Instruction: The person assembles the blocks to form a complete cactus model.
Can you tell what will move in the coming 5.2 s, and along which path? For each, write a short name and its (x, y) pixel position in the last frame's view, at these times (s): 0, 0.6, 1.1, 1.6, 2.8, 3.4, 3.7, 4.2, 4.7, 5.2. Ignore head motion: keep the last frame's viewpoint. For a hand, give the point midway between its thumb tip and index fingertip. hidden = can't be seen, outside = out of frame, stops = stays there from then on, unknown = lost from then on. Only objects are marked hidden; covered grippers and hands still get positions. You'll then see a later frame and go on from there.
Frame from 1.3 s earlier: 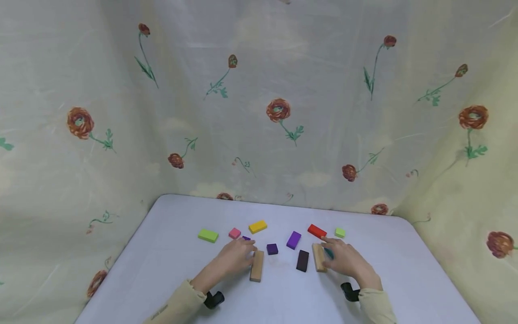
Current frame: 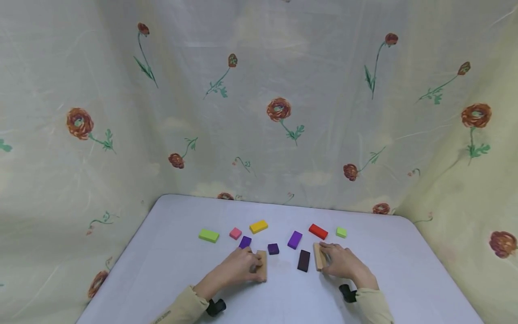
long plain wooden block: (261, 266) (269, 267) (279, 278) (284, 292) stops
long plain wooden block: (319, 257) (319, 257) (319, 257) (319, 257) (319, 257) (319, 255) (317, 253) (317, 254) (312, 245) (295, 244)
left hand: (268, 265) (275, 267) (283, 277) (289, 292) stops
right hand: (321, 252) (321, 252) (321, 251) (321, 252) (321, 251) (321, 249) (318, 247) (319, 246) (312, 239) (296, 239)

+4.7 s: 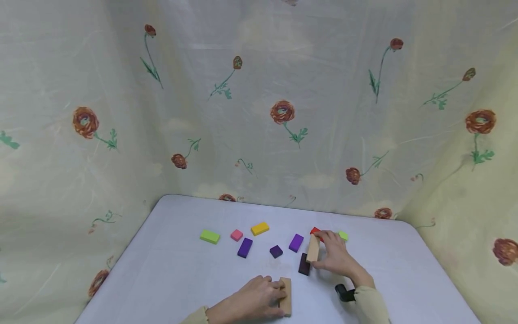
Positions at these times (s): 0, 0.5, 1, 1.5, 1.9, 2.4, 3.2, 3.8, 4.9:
long plain wooden block: (313, 248) (296, 247) (288, 256) (287, 260) stops
right hand: (314, 242) (298, 242) (289, 250) (287, 254) (287, 254) (287, 254) (286, 255) (291, 249) (309, 247)

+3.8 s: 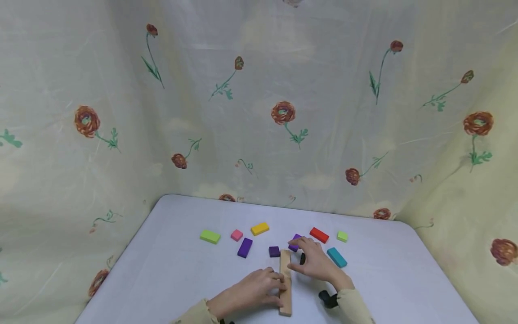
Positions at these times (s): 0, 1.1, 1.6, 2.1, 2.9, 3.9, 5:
small lime green square block: (342, 237) (342, 237) (342, 237) (342, 237) (342, 236) (334, 228) (289, 233)
right hand: (291, 248) (309, 247) (330, 231) (344, 226) (345, 232) (337, 224) (293, 229)

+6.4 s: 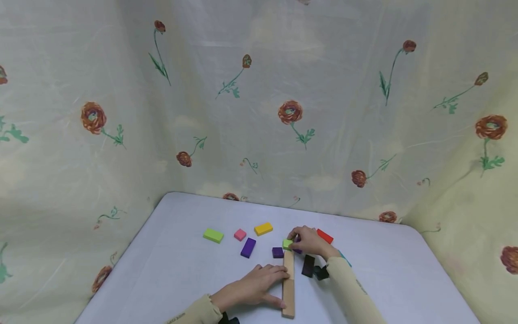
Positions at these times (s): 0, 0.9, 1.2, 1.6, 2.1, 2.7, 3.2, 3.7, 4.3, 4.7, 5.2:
right hand: (291, 238) (293, 240) (294, 237) (302, 237) (311, 257) (312, 254) (316, 252) (317, 254) (313, 256) stops

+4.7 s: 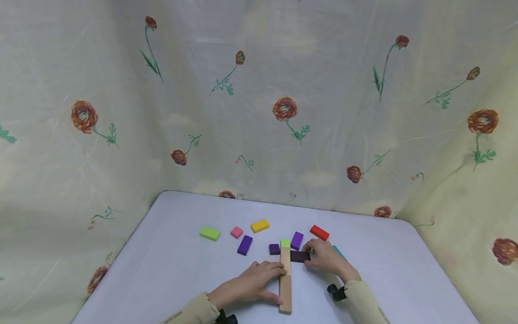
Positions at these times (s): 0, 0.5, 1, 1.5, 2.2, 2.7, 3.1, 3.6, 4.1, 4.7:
teal rectangular block: (339, 253) (339, 253) (339, 253) (339, 253) (338, 256) (329, 254) (322, 250) (313, 243) (308, 244) (308, 245)
right hand: (306, 252) (306, 252) (325, 242) (337, 245) (336, 250) (328, 247) (322, 243) (314, 237) (310, 236) (310, 238)

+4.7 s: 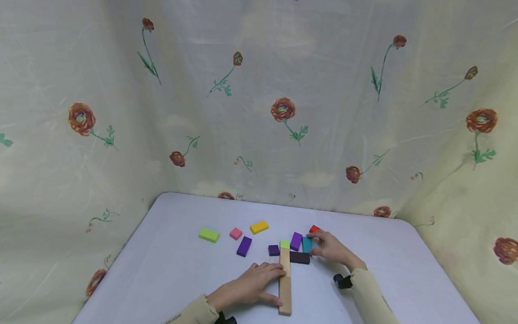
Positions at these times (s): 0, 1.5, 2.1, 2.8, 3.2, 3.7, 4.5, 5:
right hand: (309, 238) (320, 231) (320, 226) (311, 223) (310, 224) (310, 223) (298, 235) (297, 235)

